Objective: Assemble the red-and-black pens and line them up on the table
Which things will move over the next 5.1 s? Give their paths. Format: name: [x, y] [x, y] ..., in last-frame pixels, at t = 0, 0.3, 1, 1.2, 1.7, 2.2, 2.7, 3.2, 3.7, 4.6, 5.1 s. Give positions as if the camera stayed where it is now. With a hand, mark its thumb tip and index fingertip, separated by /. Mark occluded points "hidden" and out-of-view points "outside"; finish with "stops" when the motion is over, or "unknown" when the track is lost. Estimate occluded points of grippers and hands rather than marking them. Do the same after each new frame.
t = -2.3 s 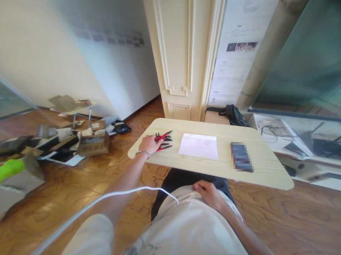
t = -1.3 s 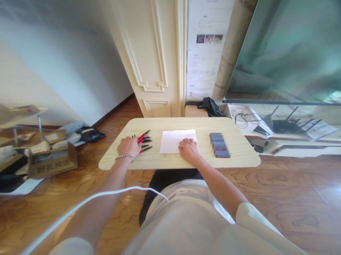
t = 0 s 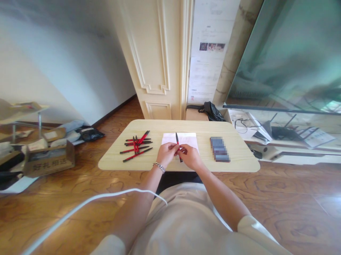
red-and-black pen (barrel): [178, 147] [183, 149] [185, 151] [185, 150] [187, 149] [180, 151] [180, 149] [181, 153] [180, 155] stops
left hand: [180, 145]/[180, 147] [178, 154]/[178, 153] [176, 153]/[178, 151] [174, 152]/[175, 151] [175, 150]/[176, 148] [182, 147]/[182, 150] [181, 148]/[181, 154] [181, 148]/[182, 154] [181, 149]/[182, 150] stops
right hand: [179, 152]/[178, 148] [183, 153]/[183, 152] [185, 146]/[186, 148] [182, 144]/[186, 144] [182, 142]/[185, 145] [179, 139]/[178, 140] [179, 138]/[176, 142] [180, 140]/[178, 142] [180, 142]/[180, 143] [180, 142]/[180, 141] [181, 141]/[180, 138]

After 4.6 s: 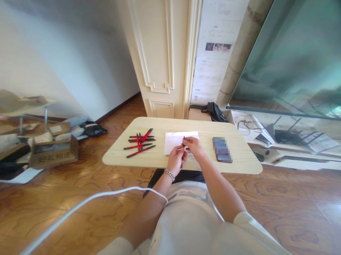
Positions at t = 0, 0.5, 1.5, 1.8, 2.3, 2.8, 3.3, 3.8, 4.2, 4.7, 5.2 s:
red-and-black pen (barrel): [183, 154] [182, 154] [177, 159] [179, 160] [179, 161] [180, 161] [181, 160] [181, 159] [184, 158] [185, 161] [183, 161]
black pen grip section: hidden [184, 137] [175, 144] stops
thin pen ink refill: hidden hidden [173, 140] [176, 141] [179, 144] [179, 143] [187, 138] [185, 142] stops
left hand: [185, 148]/[185, 148] [184, 148]/[185, 147] [178, 151]/[178, 150] [180, 151]/[180, 150] [181, 152]/[181, 151] [181, 151]/[182, 150] [183, 153]/[183, 150] [183, 152]/[182, 149] [185, 150]/[182, 146] [187, 151]/[183, 146] [185, 151]/[185, 149]
right hand: [183, 141]/[183, 140] [184, 139]/[183, 137] [177, 143]/[179, 145] [178, 142]/[179, 146] [184, 145]/[185, 147] [182, 143]/[182, 148] [188, 139]/[188, 143] [186, 142]/[185, 145] [185, 148]/[184, 155] [185, 150]/[182, 151] [190, 143]/[191, 144]

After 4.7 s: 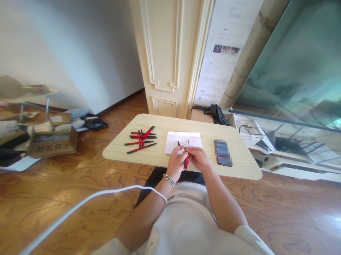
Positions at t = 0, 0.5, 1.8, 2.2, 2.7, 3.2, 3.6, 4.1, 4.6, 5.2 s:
red-and-black pen (barrel): [186, 161] [184, 162] [197, 147] [198, 149] [196, 145] [184, 148] stops
left hand: [189, 152]/[185, 147] [187, 152]/[187, 150] [181, 149]/[181, 147] [173, 147]/[172, 146] [177, 150]/[176, 148] [185, 146]/[187, 146] [185, 148]/[185, 147] [186, 149]/[186, 147] [186, 151]/[187, 148] [185, 150]/[185, 146]
right hand: [187, 151]/[184, 152] [192, 144]/[192, 145] [197, 148]/[198, 150] [204, 146]/[202, 147] [197, 146]/[200, 148] [188, 146]/[186, 149] [193, 147]/[192, 147] [193, 141]/[190, 139] [187, 144]/[185, 142] [189, 146]/[189, 147]

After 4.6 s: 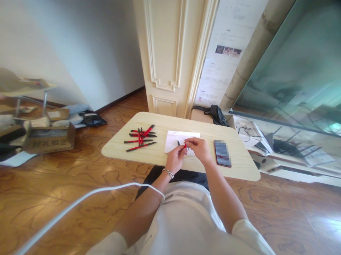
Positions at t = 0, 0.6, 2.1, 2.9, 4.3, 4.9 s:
thin pen ink refill: [187, 144] [186, 144] [191, 132] [186, 137] stops
right hand: [187, 144]/[185, 142] [188, 146]/[189, 147] [192, 134]/[190, 134] [187, 140]/[186, 142] [190, 131]/[189, 130] [187, 134]/[186, 133]

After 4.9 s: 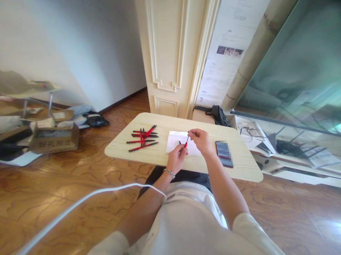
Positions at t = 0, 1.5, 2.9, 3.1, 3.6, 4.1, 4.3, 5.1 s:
black pen grip section: [180, 142] [191, 129] [188, 139] [188, 138] hidden hidden hidden hidden
left hand: [187, 150]/[187, 146] [187, 150]/[187, 147] [186, 149]/[188, 149] [186, 147]/[188, 148] [189, 147]/[189, 149] [191, 149]/[191, 151] stops
right hand: [189, 134]/[188, 133] [194, 124]/[194, 124] [190, 136]/[189, 136] [189, 135]/[188, 135] [190, 135]/[186, 136] [189, 138]/[189, 139] stops

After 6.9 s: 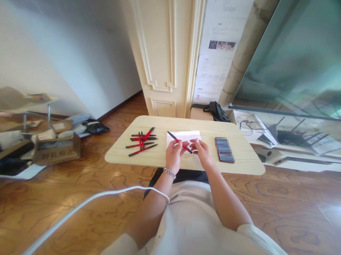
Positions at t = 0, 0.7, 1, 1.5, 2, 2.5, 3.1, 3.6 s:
red-and-black pen (barrel): [180, 142] [204, 141] [204, 144] [206, 143] [206, 143] stops
left hand: [182, 143]/[181, 142] [181, 149]/[182, 147] [177, 151]/[179, 149] [178, 151]/[180, 150] [178, 151]/[180, 151] [191, 152]/[193, 152] stops
right hand: [196, 140]/[191, 142] [216, 132]/[211, 133] [214, 134]/[211, 138] [216, 132]/[211, 136] [217, 131]/[210, 135] [216, 129]/[206, 136] [199, 142]/[198, 143] [199, 142]/[198, 144]

